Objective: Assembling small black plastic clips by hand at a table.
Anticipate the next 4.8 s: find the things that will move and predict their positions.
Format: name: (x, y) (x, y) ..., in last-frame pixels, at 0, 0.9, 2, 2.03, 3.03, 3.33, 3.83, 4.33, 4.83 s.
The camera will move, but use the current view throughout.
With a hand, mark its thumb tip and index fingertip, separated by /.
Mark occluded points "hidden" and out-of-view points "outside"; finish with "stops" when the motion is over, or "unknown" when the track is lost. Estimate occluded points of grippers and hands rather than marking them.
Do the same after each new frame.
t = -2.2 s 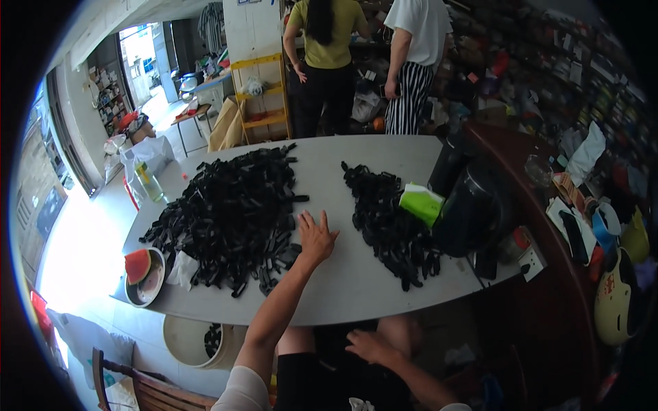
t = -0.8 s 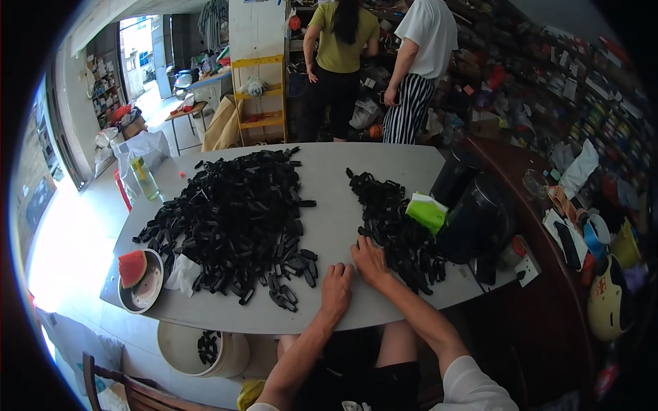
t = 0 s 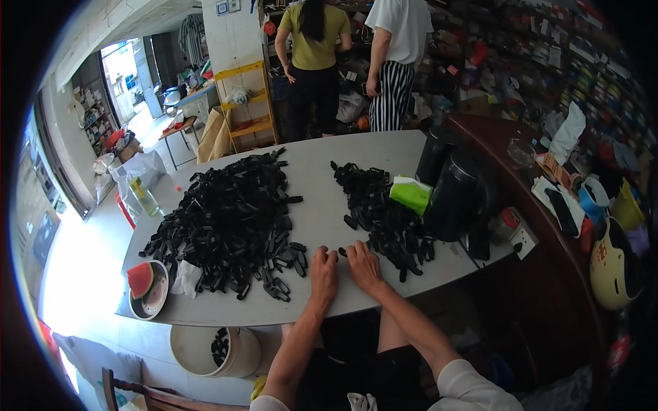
black plastic clip body: (327, 254) (326, 265) (338, 314) (339, 314) (339, 315) (339, 324) hidden hidden hidden
black plastic clip loop: (342, 252) (365, 249) (347, 313) (350, 313) (346, 307) (343, 321) (359, 327) hidden hidden
black plastic clip piece: hidden hidden (364, 262) (364, 262) (364, 262) (364, 262) (364, 262) (359, 257) (340, 263)
left hand: (334, 263)/(337, 254) (324, 261)/(327, 253) (331, 301)/(340, 302) (332, 303)/(343, 302) (333, 302)/(342, 313) (334, 309)/(343, 318) (345, 309)/(351, 307) (331, 274)/(327, 264) (322, 283)/(321, 276)
right hand: (353, 256)/(352, 253) (362, 259)/(363, 247) (347, 318)/(341, 302) (347, 318)/(341, 304) (353, 312)/(357, 310) (350, 325)/(356, 324) (354, 335)/(355, 326) (367, 251)/(365, 249) (341, 248)/(345, 243)

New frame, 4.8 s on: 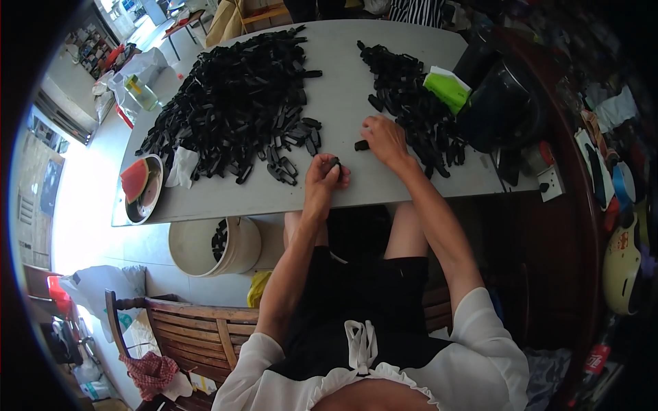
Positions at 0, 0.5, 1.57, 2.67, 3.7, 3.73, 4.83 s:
black plastic clip body: (335, 164) (333, 167) (343, 182) (351, 169) (350, 198) (348, 197) (348, 213)
black plastic clip piece: (362, 145) (362, 145) (359, 182) (375, 163) (389, 193) (386, 196) (363, 202)
black plastic clip loop: (375, 103) (378, 109) hidden (392, 158) stops
left hand: (338, 168)/(338, 160) (344, 169)/(347, 158) (352, 178)/(352, 168) (366, 169)/(366, 160) (340, 180)/(355, 177) (340, 180)/(355, 177) (350, 198)/(357, 199)
right hand: (364, 131)/(368, 127) (385, 104)/(386, 101) (361, 185)/(367, 186) (378, 164)/(370, 149) (385, 188)/(382, 187) (383, 189)/(381, 187) (367, 197)/(369, 195)

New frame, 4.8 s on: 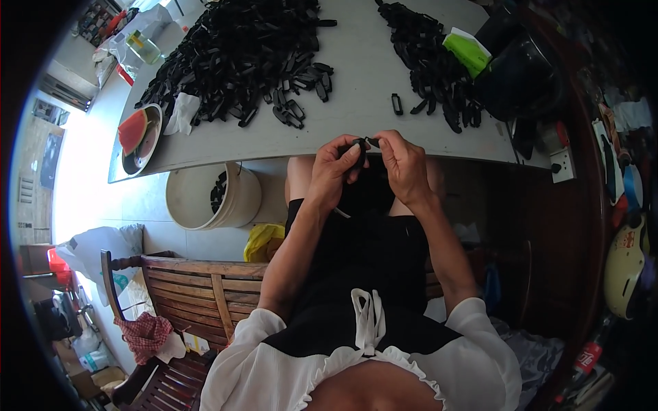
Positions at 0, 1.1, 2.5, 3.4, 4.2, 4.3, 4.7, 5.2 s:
black plastic clip piece: (374, 142) (372, 167) hidden hidden hidden hidden hidden hidden
black plastic clip loop: (397, 104) (397, 104) (351, 151) (365, 166) hidden hidden hidden hidden
black plastic clip body: hidden hidden hidden hidden (356, 95) (355, 102) (359, 102) (361, 114)
left hand: (358, 143)/(365, 145) (364, 158)/(373, 151) (334, 137)/(349, 152) (354, 150)/(375, 158) (347, 99)/(353, 81) (349, 105)/(354, 83) (354, 108)/(357, 95) (351, 97)/(370, 107)
right hand: (377, 143)/(379, 141) (378, 171)/(368, 164) (355, 156)/(364, 153) (370, 180)/(360, 166) (413, 110)/(418, 107) (406, 111)/(413, 108) (404, 110)/(410, 99) (394, 116)/(396, 115)

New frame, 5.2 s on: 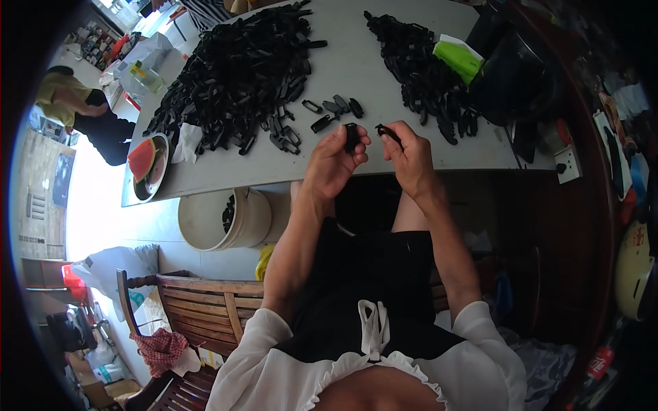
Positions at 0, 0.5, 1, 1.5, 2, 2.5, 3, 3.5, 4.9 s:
black plastic clip body: (352, 137) (355, 151) (353, 161) hidden hidden hidden hidden hidden hidden
black plastic clip loop: (389, 135) (368, 146) (358, 162) (369, 179) hidden hidden hidden hidden hidden
black plastic clip body: (322, 123) (322, 123) (322, 123) (322, 123) (330, 134) (328, 146) (331, 129) (352, 133) (351, 177)
black plastic clip loop: hidden hidden hidden hidden hidden (387, 97) (382, 104) (385, 119) hidden
black plastic clip loop: hidden hidden hidden hidden hidden hidden (366, 113) (414, 151) (414, 151)
left hand: (340, 120)/(360, 128) (348, 139)/(361, 158) (348, 150)/(351, 169) (342, 151)/(351, 142) (332, 138)/(336, 129) (324, 126)/(337, 138) (340, 119)/(347, 124) (362, 124)/(360, 128) (346, 153)/(355, 171)
right hand: (384, 135)/(386, 134) (367, 149)/(378, 152) (364, 176)/(368, 169) (368, 186)/(376, 192) (405, 105)/(410, 106) (388, 100)/(394, 94) (381, 104)/(383, 104) (382, 117)/(385, 114) (360, 178)/(364, 176)

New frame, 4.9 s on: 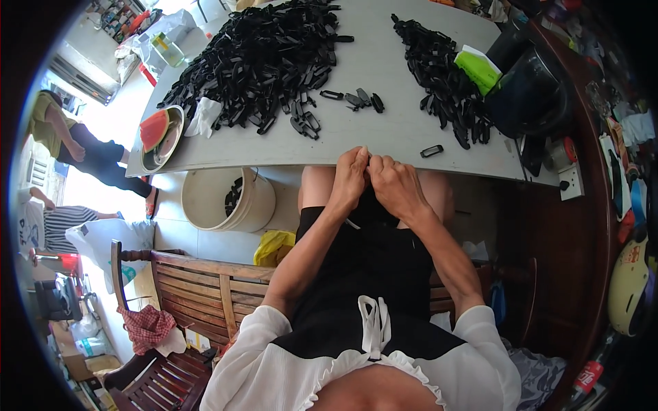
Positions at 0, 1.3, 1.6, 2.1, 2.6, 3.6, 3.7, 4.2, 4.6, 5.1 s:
black plastic clip body: (354, 100) (353, 101) (356, 117) (373, 154) (366, 166) (373, 168) (374, 167) hidden hidden hidden
black plastic clip body: (377, 103) (377, 103) (377, 103) (377, 103) (377, 103) (377, 103) (377, 103) (377, 103) (377, 103) (369, 115)
black plastic clip loop: (432, 151) hidden (417, 139) (393, 144) (380, 159) (380, 166) (381, 166) hidden hidden hidden
left hand: (364, 144)/(370, 163) (351, 104)/(350, 98) (352, 110)/(358, 110) (384, 152)/(388, 155) (362, 150)/(375, 163) (369, 159)/(379, 158) (370, 159)/(381, 158) (350, 113)/(353, 101) (380, 196)/(388, 189) (369, 150)/(379, 125)
right hand: (375, 169)/(379, 168) (419, 145)/(430, 138) (419, 144)/(416, 135) (386, 150)/(385, 143) (386, 161)/(396, 163) (383, 174)/(376, 170) (383, 173)/(376, 169) (380, 201)/(394, 197) (384, 107)/(389, 105) (380, 138)/(378, 138)

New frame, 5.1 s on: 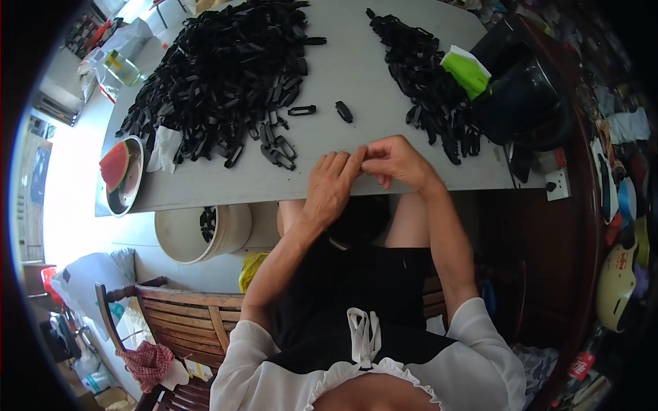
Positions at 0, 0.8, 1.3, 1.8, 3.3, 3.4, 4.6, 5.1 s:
black plastic clip body: (344, 111) (344, 111) (344, 111) (344, 111) (344, 111) (344, 111) (356, 146) (361, 169)
black plastic clip body: (351, 135) (337, 159) (339, 163) (347, 185) hidden hidden hidden hidden
black plastic clip loop: hidden (402, 117) (392, 154) (365, 179) (378, 211) (377, 211) hidden hidden
black plastic clip loop: hidden (392, 115) (399, 117) (399, 117) (399, 117) (399, 117) (388, 125) (393, 163)
left hand: (354, 174)/(366, 147) (347, 160)/(348, 153) (332, 151)/(351, 155) (340, 176)/(358, 181) (375, 199)/(361, 200) (375, 201)/(362, 204) (355, 145)/(357, 135) (353, 146)/(371, 142)
right hand: (367, 161)/(364, 160) (395, 124)/(407, 106) (399, 137)/(384, 140) (365, 183)/(371, 178) (371, 219)/(382, 226) (372, 220)/(383, 226) (389, 129)/(398, 123) (387, 165)/(394, 163)

